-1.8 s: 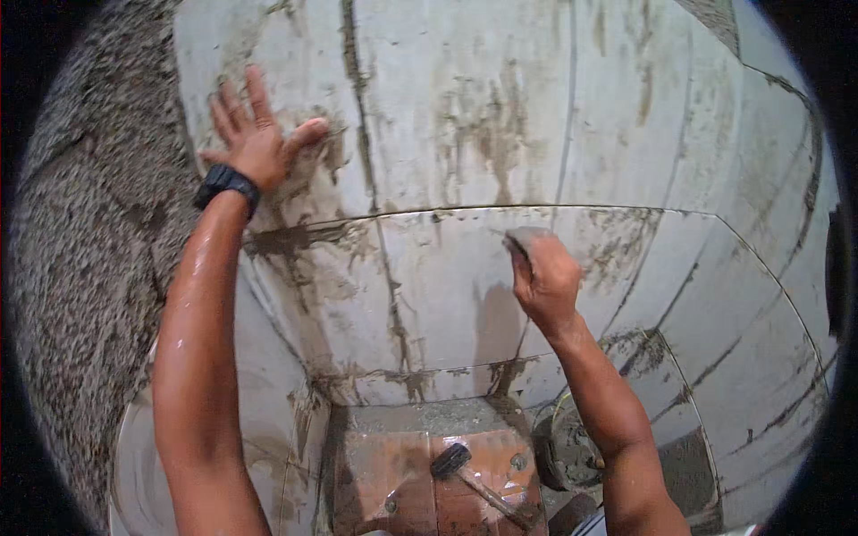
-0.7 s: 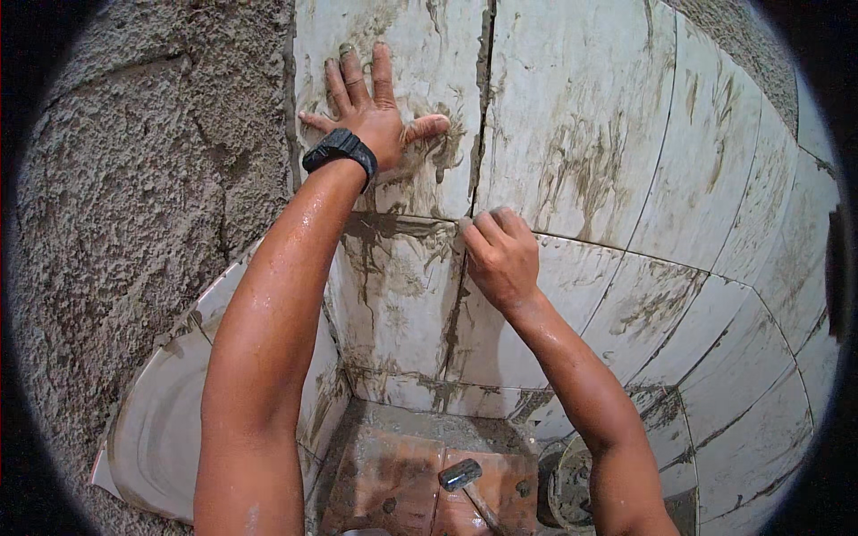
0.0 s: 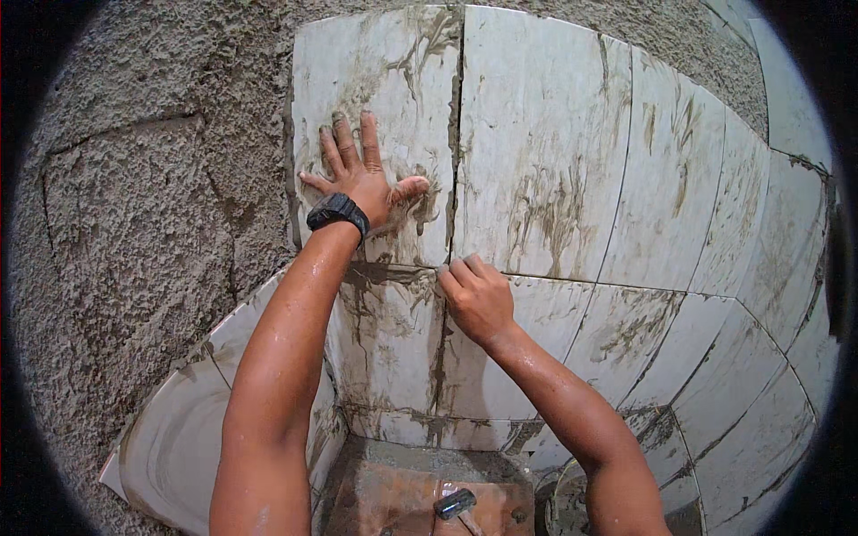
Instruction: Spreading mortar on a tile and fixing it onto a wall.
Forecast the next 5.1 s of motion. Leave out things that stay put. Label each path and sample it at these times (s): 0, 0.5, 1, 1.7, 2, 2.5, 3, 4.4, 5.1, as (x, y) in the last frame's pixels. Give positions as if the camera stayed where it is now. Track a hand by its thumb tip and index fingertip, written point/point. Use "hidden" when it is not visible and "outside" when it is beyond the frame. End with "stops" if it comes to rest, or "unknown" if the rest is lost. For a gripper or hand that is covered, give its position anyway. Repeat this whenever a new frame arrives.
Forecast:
white mortar-smeared tile: (379, 142) (379, 139) (382, 134) (380, 155) (375, 193) (371, 187) (370, 172) (360, 138) (378, 139)
right hand: (450, 289)/(452, 285) (452, 289)/(452, 285) (503, 424)/(509, 409) (473, 518)/(477, 507) outside (472, 530)/(473, 524) (448, 512)/(451, 504) (571, 499)/(571, 503) (517, 468)/(519, 471)

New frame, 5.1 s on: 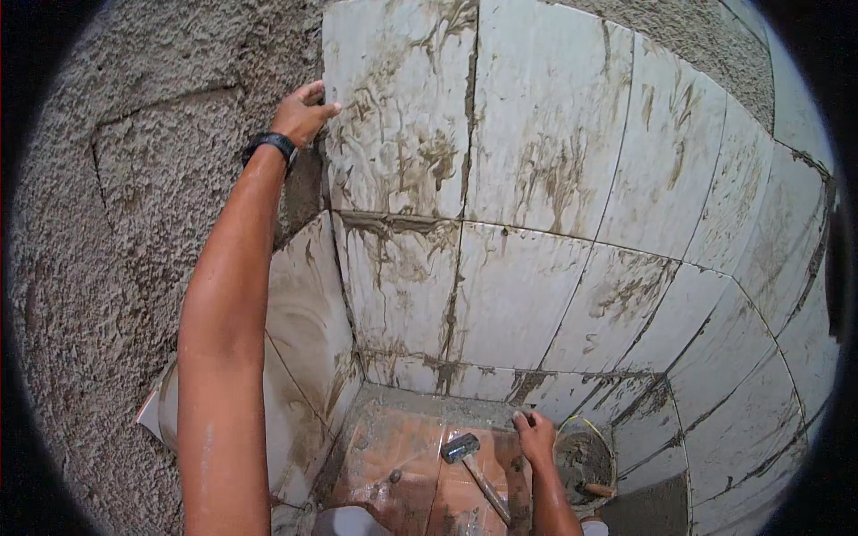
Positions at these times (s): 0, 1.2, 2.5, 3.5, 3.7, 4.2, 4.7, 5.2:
white mortar-smeared tile: (399, 105) (407, 166) (369, 112) (399, 107) stops
left hand: (338, 105)/(322, 84) (358, 106)/(333, 85) (317, 128)/(302, 109) (337, 118)/(325, 95) stops
right hand: (519, 417)/(520, 421) (397, 362)/(395, 370) (391, 397)/(390, 410) (494, 485)/(495, 486) (498, 487)/(501, 485) (494, 491)/(495, 491) (500, 489)/(500, 488) (505, 487)/(506, 485)

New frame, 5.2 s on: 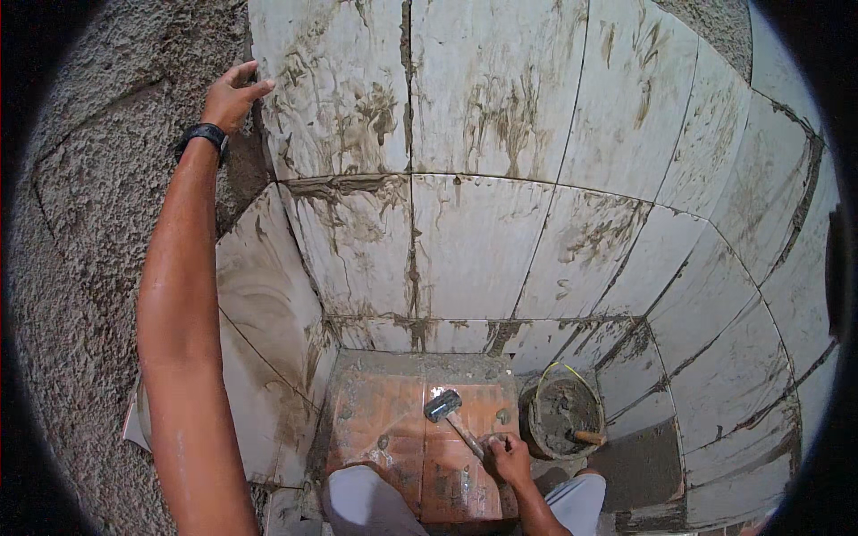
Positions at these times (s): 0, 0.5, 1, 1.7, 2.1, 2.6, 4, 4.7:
white mortar-smeared tile: (335, 70) (331, 97) (335, 121) (346, 126) (352, 136) (351, 132) (340, 87) (340, 69)
small tile spacer: hidden hidden hidden hidden (376, 321) (373, 319) hidden (311, 178)
left hand: (270, 84)/(254, 65) (259, 78)/(249, 55) (268, 73)/(253, 62) (277, 71)/(256, 56) (262, 57)/(268, 44) (291, 77)/(264, 54) (282, 85)/(264, 63) (288, 81)/(274, 55)
right hand: (492, 441)/(493, 439) (498, 447)/(498, 446) (491, 453)/(490, 451) (376, 323)/(372, 330) (376, 320)/(372, 320) (375, 318)/(369, 316) (404, 394)/(406, 385) (321, 184)/(323, 180)

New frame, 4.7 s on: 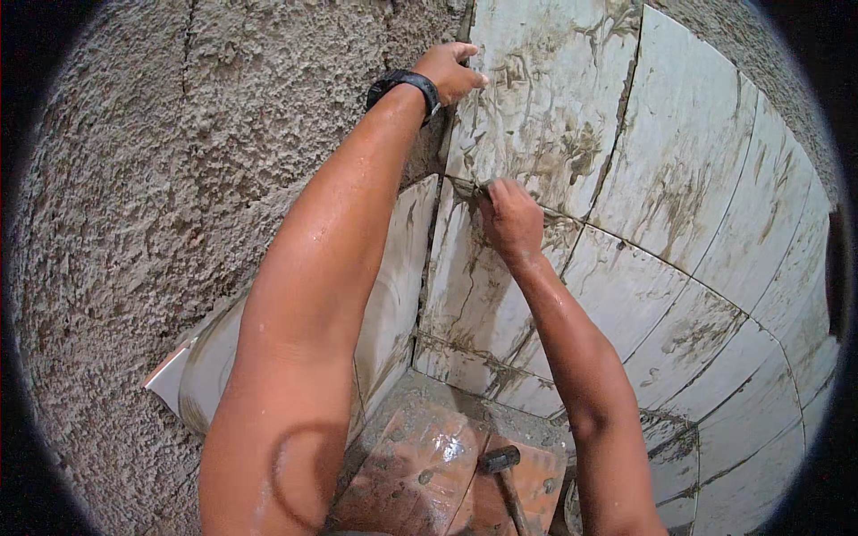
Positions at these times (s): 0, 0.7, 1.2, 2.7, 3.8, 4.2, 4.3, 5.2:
small tile spacer: (480, 188) (473, 189) (473, 184) (545, 213) (558, 223) (558, 220) stops
left hand: (490, 81)/(477, 50) (488, 82)/(474, 48) (489, 79)/(477, 48) (481, 97)/(467, 57) (479, 116)/(471, 71) (473, 114)/(467, 76) (473, 116)/(465, 79) (466, 114)/(462, 83)
right hand: (487, 198)/(492, 195) (481, 212)/(481, 205) (484, 206)/(482, 198) (555, 234)/(555, 227) (566, 245)/(568, 238) (566, 244)/(566, 235) (567, 244)/(567, 236) (564, 235)/(566, 231)

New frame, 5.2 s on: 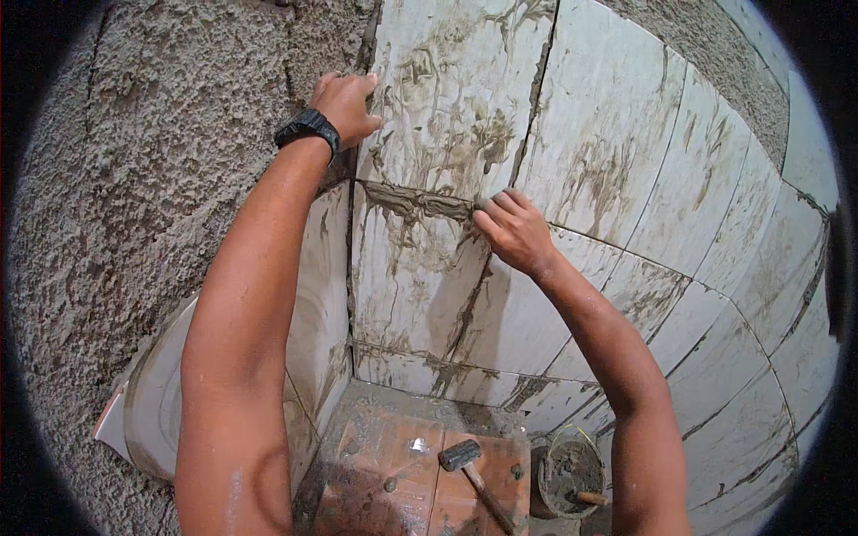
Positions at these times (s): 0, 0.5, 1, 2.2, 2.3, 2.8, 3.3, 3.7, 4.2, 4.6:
left hand: (377, 114)/(372, 82) (377, 123)/(371, 81) (374, 114)/(376, 78) (383, 118)/(383, 79) (383, 118)/(383, 79) (386, 122)/(386, 78) (383, 120)/(382, 74) (384, 118)/(379, 69) (421, 136)/(396, 80) (484, 137)/(457, 85)
right hand: (486, 225)/(488, 221) (474, 223)/(476, 217) (466, 227)/(470, 224) (474, 217)/(470, 209) (472, 218)/(469, 207) (485, 227)/(488, 214) (492, 234)/(493, 221) (484, 227)/(489, 221) (478, 218)/(484, 218) (470, 218)/(476, 218)

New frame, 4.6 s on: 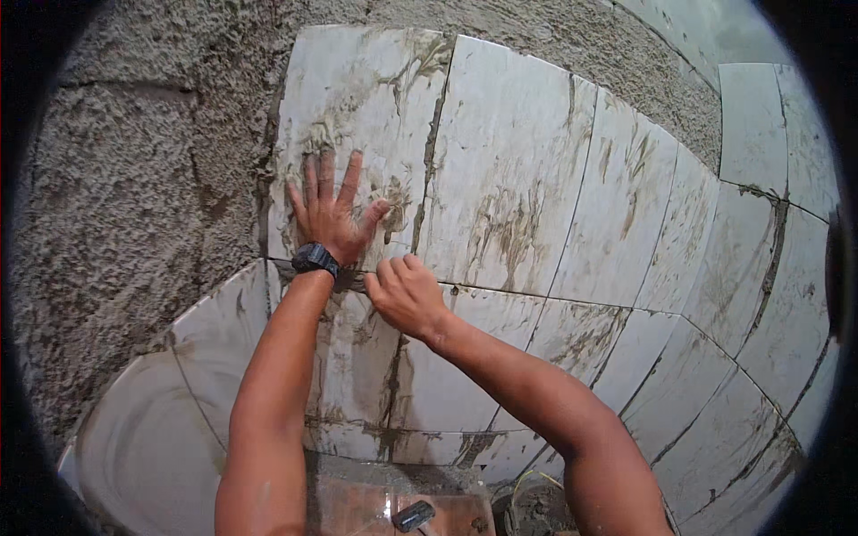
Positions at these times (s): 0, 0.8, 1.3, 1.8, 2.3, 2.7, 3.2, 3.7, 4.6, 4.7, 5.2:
white mortar-smeared tile: (358, 143) (345, 171) (345, 174) (345, 176) (345, 178) (345, 179) (348, 169) (353, 146) stops
left hand: (386, 205)/(357, 155) (395, 180)/(369, 131) (397, 180)/(369, 130) unknown
right hand: (380, 288)/(385, 288) (403, 305)/(405, 299) (383, 296)/(388, 292) (406, 294)/(409, 289) (407, 296)/(404, 284) (402, 301)/(403, 293) (404, 298)/(406, 292) (470, 394)/(471, 377) outside outside outside

